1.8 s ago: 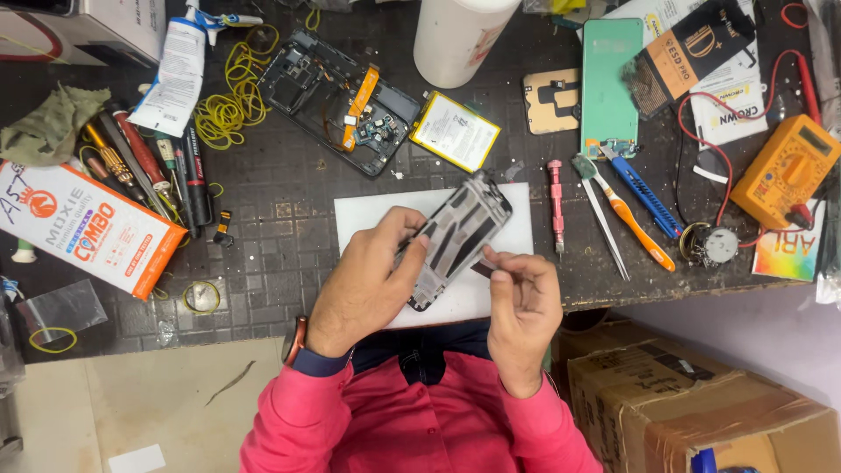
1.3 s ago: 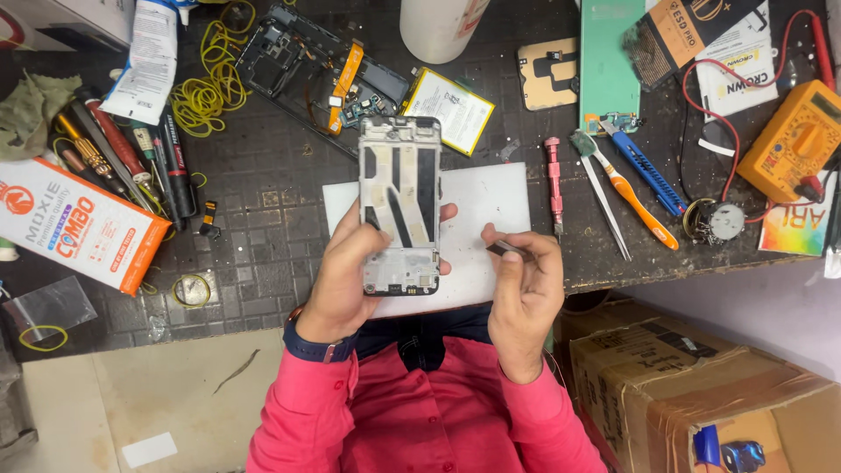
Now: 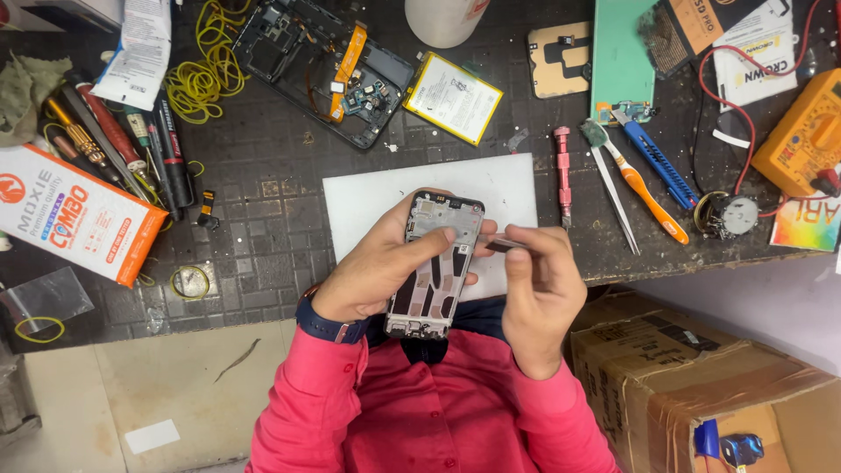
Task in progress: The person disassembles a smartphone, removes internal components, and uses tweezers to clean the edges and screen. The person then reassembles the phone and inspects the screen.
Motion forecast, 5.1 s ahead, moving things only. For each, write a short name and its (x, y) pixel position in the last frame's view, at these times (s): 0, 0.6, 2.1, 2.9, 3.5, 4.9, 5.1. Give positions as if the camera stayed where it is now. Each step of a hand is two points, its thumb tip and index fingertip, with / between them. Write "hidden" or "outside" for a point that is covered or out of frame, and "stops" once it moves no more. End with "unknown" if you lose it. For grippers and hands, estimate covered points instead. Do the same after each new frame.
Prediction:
razor blade: (501, 244) (456, 198) (452, 196) (452, 203) (459, 193) (454, 200) (453, 198)
right hand: (512, 247)/(512, 231) (473, 206)/(474, 188) (471, 197)/(463, 185) (469, 207)/(456, 188) (479, 194)/(466, 178) (476, 201)/(458, 184) (473, 197)/(457, 182)

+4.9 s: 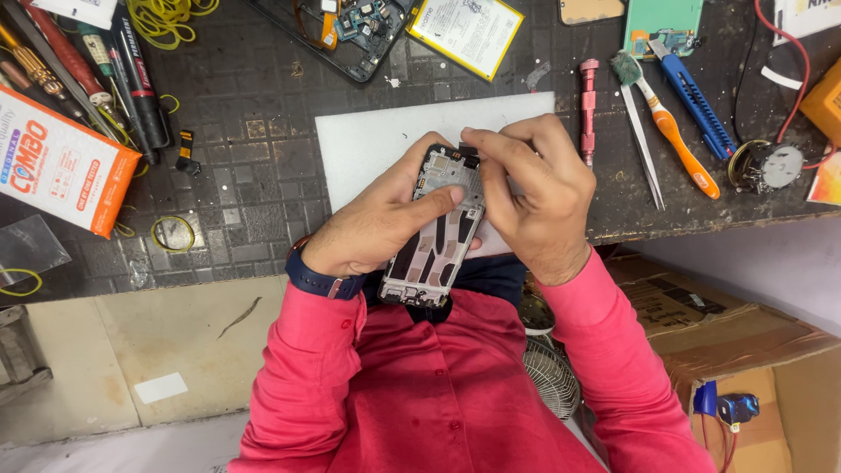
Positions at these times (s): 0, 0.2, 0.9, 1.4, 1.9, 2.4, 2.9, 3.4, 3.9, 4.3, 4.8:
smartphone mid-frame: (432, 227) (435, 227) (432, 224) (434, 226) (434, 223) (442, 234) (470, 181) (381, 151) (403, 138) (405, 127) (418, 127)
razor blade: (468, 150) (467, 148) (468, 154) (469, 159) (473, 156) (518, 197) (625, 150) (510, 219) (509, 226) (516, 247) (491, 221)
left hand: (463, 188)/(471, 155) (461, 188)/(470, 164) (460, 191)/(467, 153) (466, 192)/(470, 164) (463, 188)/(472, 157) (455, 197)/(474, 149) (355, 120)/(455, 138) (372, 147)/(396, 69) (308, 96)/(459, 82) (325, 82)/(459, 75) (342, 80)/(471, 77)
right hand: (492, 152)/(474, 131) (490, 147)/(473, 129) (483, 162)/(468, 141) (489, 154)/(469, 134) (494, 152)/(484, 133) (471, 189)/(518, 168) (562, 145)/(602, 155) (489, 209)/(473, 229) (566, 228)/(536, 231) (495, 242)/(517, 238) (496, 211)/(495, 208)

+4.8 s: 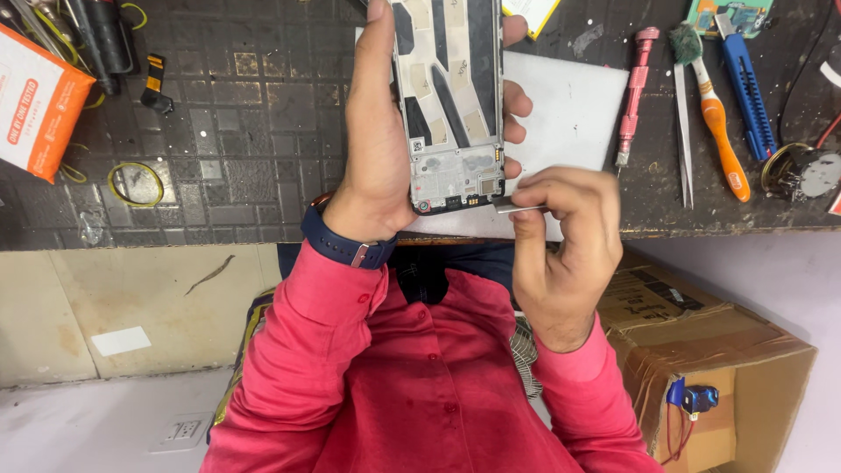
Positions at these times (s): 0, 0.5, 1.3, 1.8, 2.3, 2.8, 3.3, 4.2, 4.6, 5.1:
smartphone mid-frame: (447, 85) (443, 83) (452, 81) (455, 86) (451, 88) (451, 86) (405, 77) (404, 76) (408, 78) (412, 80)
razor blade: (518, 209) (486, 198) (474, 197) (471, 199) (480, 208) (483, 211) (598, 4) (598, 66) (598, 92) (508, 177)
left hand: (359, 9)/(518, 29) (354, 7)/(509, 31) outside/(517, 40) outside/(498, 37) (366, 6)/(504, 32) (370, 9)/(510, 40) (300, 31)/(471, 18) (296, 33)/(462, 20) (305, 27)/(474, 25) (321, 27)/(479, 29)
right hand: (523, 198)/(526, 196) (503, 192)/(504, 185) (501, 193)/(484, 178) (496, 201)/(470, 182) (479, 214)/(478, 191) (483, 217)/(486, 196) outside outside (605, 94)/(600, 66) (513, 178)/(526, 172)

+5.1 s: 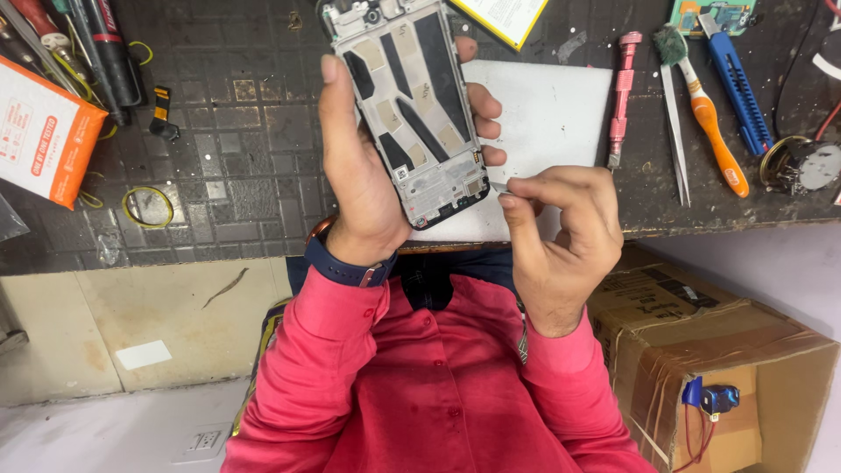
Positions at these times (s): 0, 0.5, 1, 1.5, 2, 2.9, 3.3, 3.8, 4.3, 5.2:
smartphone mid-frame: (403, 105) (409, 108) (418, 110) (461, 128) (562, 94) (494, 114) stops
razor blade: (502, 191) (499, 200) (565, 214) (523, 87) (699, 67) (464, 159) stops
white foam pad: (477, 151) (477, 151) (477, 151) (477, 151) (477, 151) (460, 155) stops
left hand: (315, 63)/(465, 54) (321, 63)/(469, 60) (335, 62)/(479, 62) (400, 61)/(502, 73) (495, 163)/(486, 116) (438, 139)/(437, 90) (439, 147)/(435, 97) stops
right hand: (507, 191)/(519, 185) (497, 197)/(514, 194) (561, 227)/(551, 213) (541, 106)/(522, 93) (697, 83)/(636, 110) (492, 156)/(483, 145) (486, 151)/(474, 142) (485, 145)/(469, 135) (491, 145)/(476, 145) (486, 148)/(476, 142)

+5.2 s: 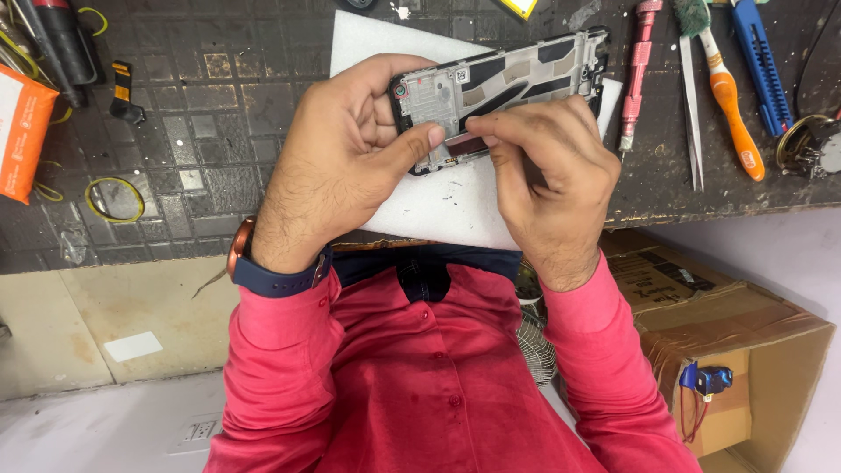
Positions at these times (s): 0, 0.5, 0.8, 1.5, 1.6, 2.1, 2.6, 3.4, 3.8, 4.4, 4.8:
razor blade: (465, 145) (464, 149) (463, 148) (467, 147) (462, 147) (460, 150) (457, 155) (454, 157) (448, 159) hidden hidden
left hand: (439, 131)/(440, 75) (441, 135)/(441, 77) (440, 135)/(441, 80) (447, 137)/(446, 70) (441, 141)/(440, 80) (446, 146)/(446, 88) (443, 149)/(446, 86) (440, 151)/(443, 92) (434, 151)/(442, 88) (429, 156)/(442, 92) (434, 150)/(443, 86)
right hand: (492, 131)/(481, 124) (500, 135)/(476, 129) (504, 138)/(473, 127) (494, 142)/(465, 125) (494, 144)/(465, 127) (478, 150)/(478, 136) (485, 154)/(466, 138) (493, 161)/(460, 139) (490, 157)/(459, 147) (483, 155)/(450, 140) (487, 155)/(451, 139)

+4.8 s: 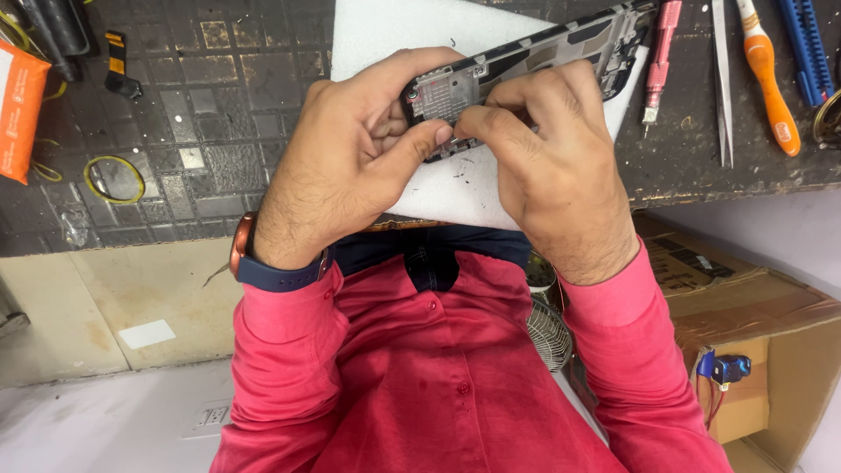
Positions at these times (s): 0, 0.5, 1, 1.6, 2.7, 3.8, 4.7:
smartphone mid-frame: (528, 66) (525, 64) (524, 64) (522, 63) (525, 56) (537, 86) (546, 97)
metal tweezers: (723, 79) (723, 79) (723, 79) (723, 79) (723, 79) (721, 67) (586, 162)
left hand: (444, 128)/(454, 58) (442, 127)/(453, 60) (438, 129)/(447, 57) (444, 125)/(452, 49) (436, 126)/(449, 49) (452, 136)/(468, 69) (446, 141)/(471, 87)
right hand: (501, 133)/(463, 116) (500, 133)/(458, 123) (480, 132)/(463, 132) (488, 136)/(460, 131) (498, 135)/(453, 132) (723, 158)/(737, 124) (509, 150)/(526, 148)

